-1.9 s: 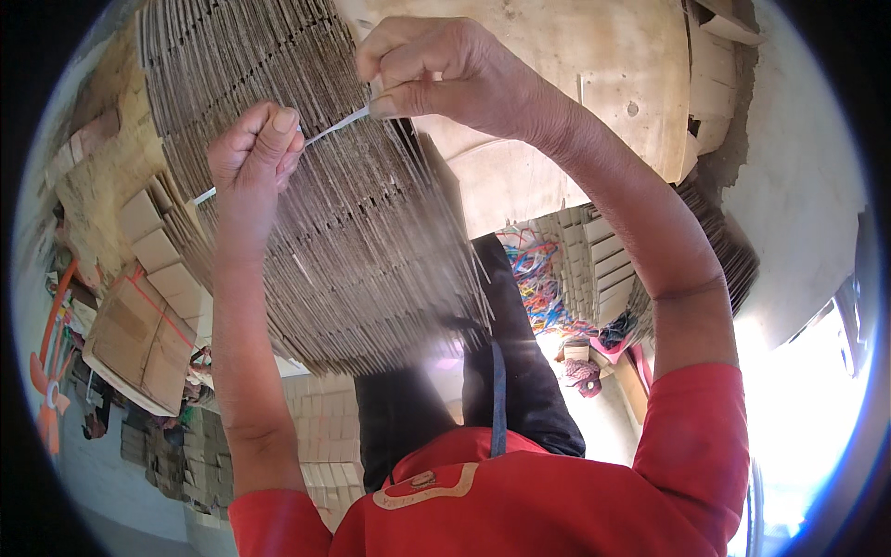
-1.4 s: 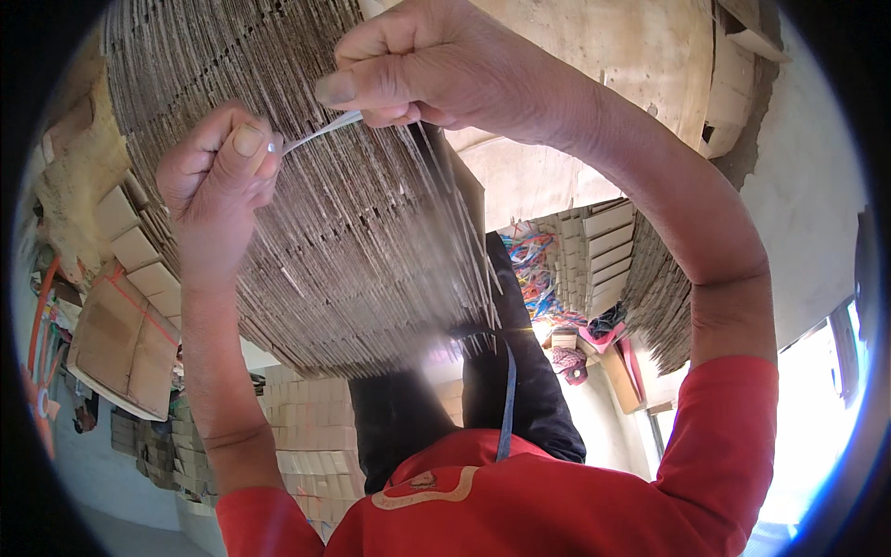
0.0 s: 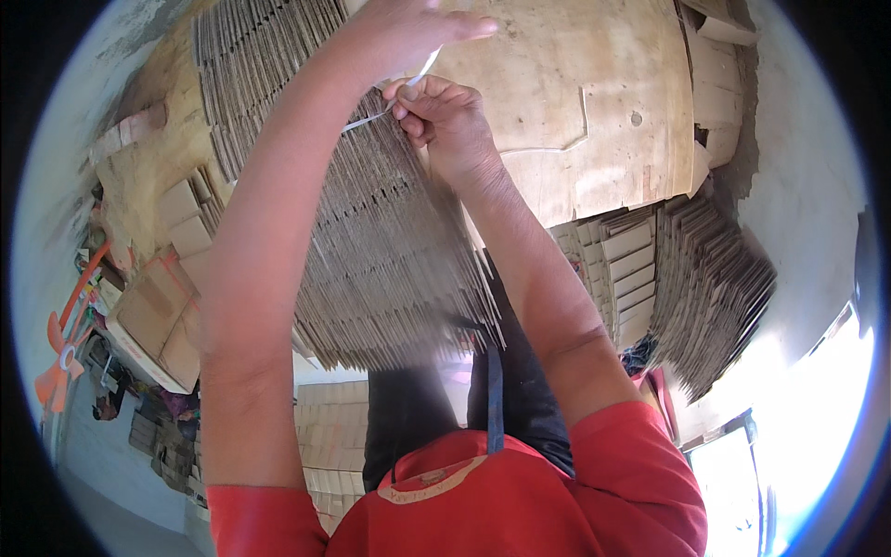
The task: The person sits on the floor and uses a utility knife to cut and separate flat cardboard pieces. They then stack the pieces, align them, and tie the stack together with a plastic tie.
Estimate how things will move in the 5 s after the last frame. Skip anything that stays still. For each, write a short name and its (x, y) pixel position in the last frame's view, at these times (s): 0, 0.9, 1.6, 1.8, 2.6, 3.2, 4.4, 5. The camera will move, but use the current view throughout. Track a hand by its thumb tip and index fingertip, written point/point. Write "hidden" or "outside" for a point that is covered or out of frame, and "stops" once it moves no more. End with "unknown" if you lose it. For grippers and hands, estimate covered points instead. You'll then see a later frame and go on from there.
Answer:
white plastic tie: (365, 121) (290, 154) (341, 116) (353, 100) (352, 99) (350, 102) (286, 157) (289, 153)
left hand: (489, 7)/outside (403, 94)/(406, 95) (442, 84)/(423, 71) (454, 65)/(443, 56) (455, 64)/(445, 54) (450, 63)/(444, 55) (376, 101)/(376, 100) (377, 100)/(367, 104)
right hand: (400, 94)/(389, 98) (403, 81)/(384, 71) (451, 80)/(440, 67) (470, 75)/(459, 70) (462, 77)/(453, 74) (455, 77)/(441, 66) (430, 114)/(445, 104) (449, 120)/(455, 115)

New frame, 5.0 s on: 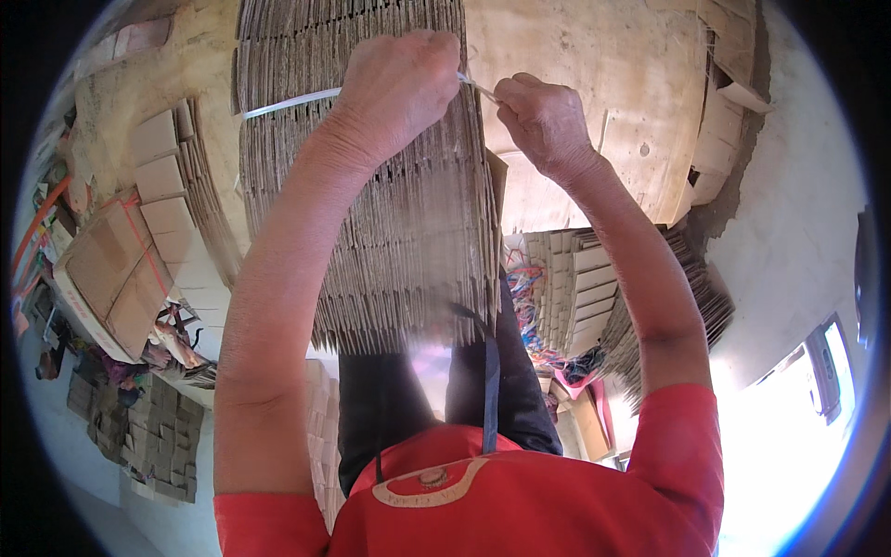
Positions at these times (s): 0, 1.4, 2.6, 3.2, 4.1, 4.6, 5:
white plastic tie: (315, 96) (368, 77) stops
white plastic tie: (512, 152) (281, 220) (213, 262) (333, 292) (343, 265) (370, 272) (385, 270)
stack of flat cardboard pieces: (383, 174) (383, 174) (383, 174) (401, 176) (439, 206) stops
left hand: (440, 64)/(431, 64) (275, 203)/(273, 215) (240, 255)/(243, 248) (392, 352)/(400, 348) (478, 242)/(487, 242) (471, 240)/(481, 238) (473, 234)/(478, 233)
right hand: (499, 106)/(508, 103) (308, 287)/(312, 271) (328, 289)/(326, 284) (487, 243)/(503, 209) (484, 137)/(496, 136) (500, 176)/(497, 180) (511, 193)/(507, 196)

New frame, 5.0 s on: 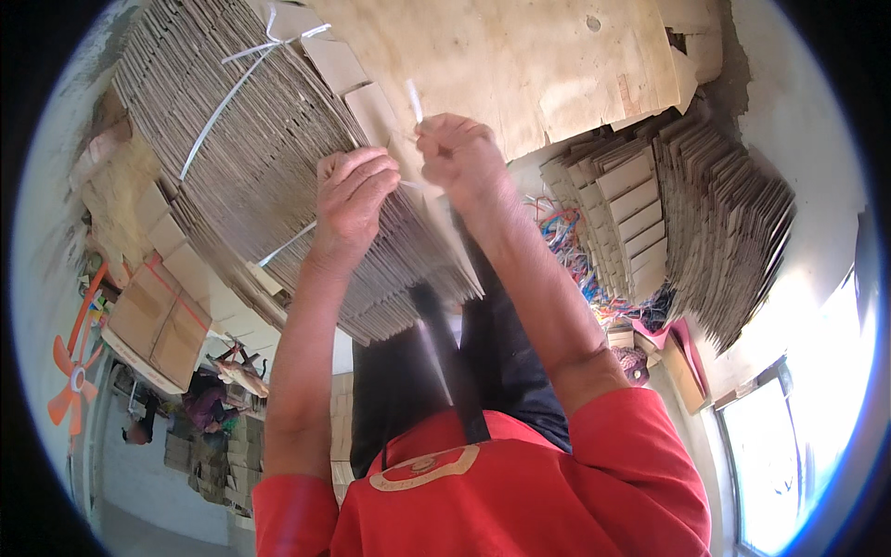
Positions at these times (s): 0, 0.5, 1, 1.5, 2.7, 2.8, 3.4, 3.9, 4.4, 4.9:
white plastic tie: (290, 242) (287, 243) (345, 206) (351, 191) (293, 238) (291, 236) (374, 172) (379, 172) (366, 182) (368, 177)
stack of flat cardboard pieces: (278, 164) (278, 164) (278, 164) (278, 164) (278, 164) (278, 164) (296, 140) (278, 143) stops
left hand: (393, 180)/(391, 177) (393, 164)/(386, 155) (340, 163)/(349, 181) (356, 181)/(358, 181) (390, 164)/(392, 174) (387, 164)/(389, 174) (362, 193)/(351, 193) (365, 188)/(350, 189) (363, 189)/(352, 190) (355, 203)/(339, 204)
right hand: (428, 125)/(423, 129) (382, 179)/(375, 181) (379, 179)/(377, 182) (385, 190)/(376, 168) (395, 147)/(396, 155) (395, 147)/(393, 153) (393, 159)/(403, 170) (395, 186)/(404, 173) (379, 176)/(383, 183) (387, 158)/(394, 176)

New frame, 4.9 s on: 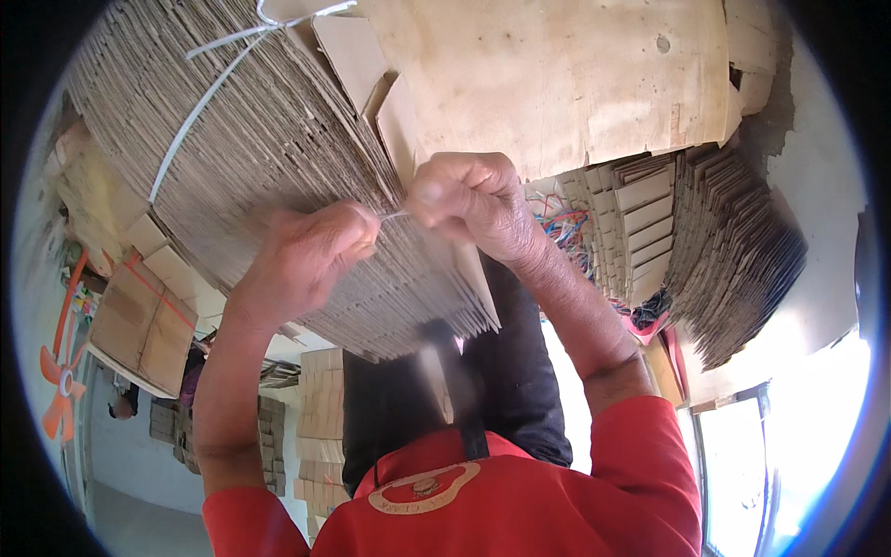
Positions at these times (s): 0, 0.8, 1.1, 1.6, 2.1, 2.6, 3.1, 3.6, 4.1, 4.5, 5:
white plastic tie: (393, 214) (393, 210) (392, 206) (380, 229) (383, 212) (379, 210) (264, 309) (365, 216) (278, 290) (258, 306) (265, 296)
stack of flat cardboard pieces: (271, 164) (256, 173) (255, 175) (253, 182) (251, 189) stops
left hand: (374, 245)/(354, 247) (378, 231)/(360, 236) (374, 225)/(356, 229) (379, 236)/(357, 234) (365, 239)/(344, 243) (364, 225)/(348, 228) (436, 172)/(437, 164) (327, 211)/(330, 192) (397, 216)/(404, 227) (408, 180)/(408, 195) (382, 205)/(386, 179)
right hand: (421, 195)/(427, 214) (424, 212)/(432, 185) (405, 229)/(421, 197) (395, 218)/(409, 228) (413, 171)/(417, 201) (417, 157)/(419, 193) (413, 162)/(407, 191) (411, 154)/(410, 184) (409, 157)/(405, 184) (392, 188)/(385, 180) (407, 184)/(394, 183)

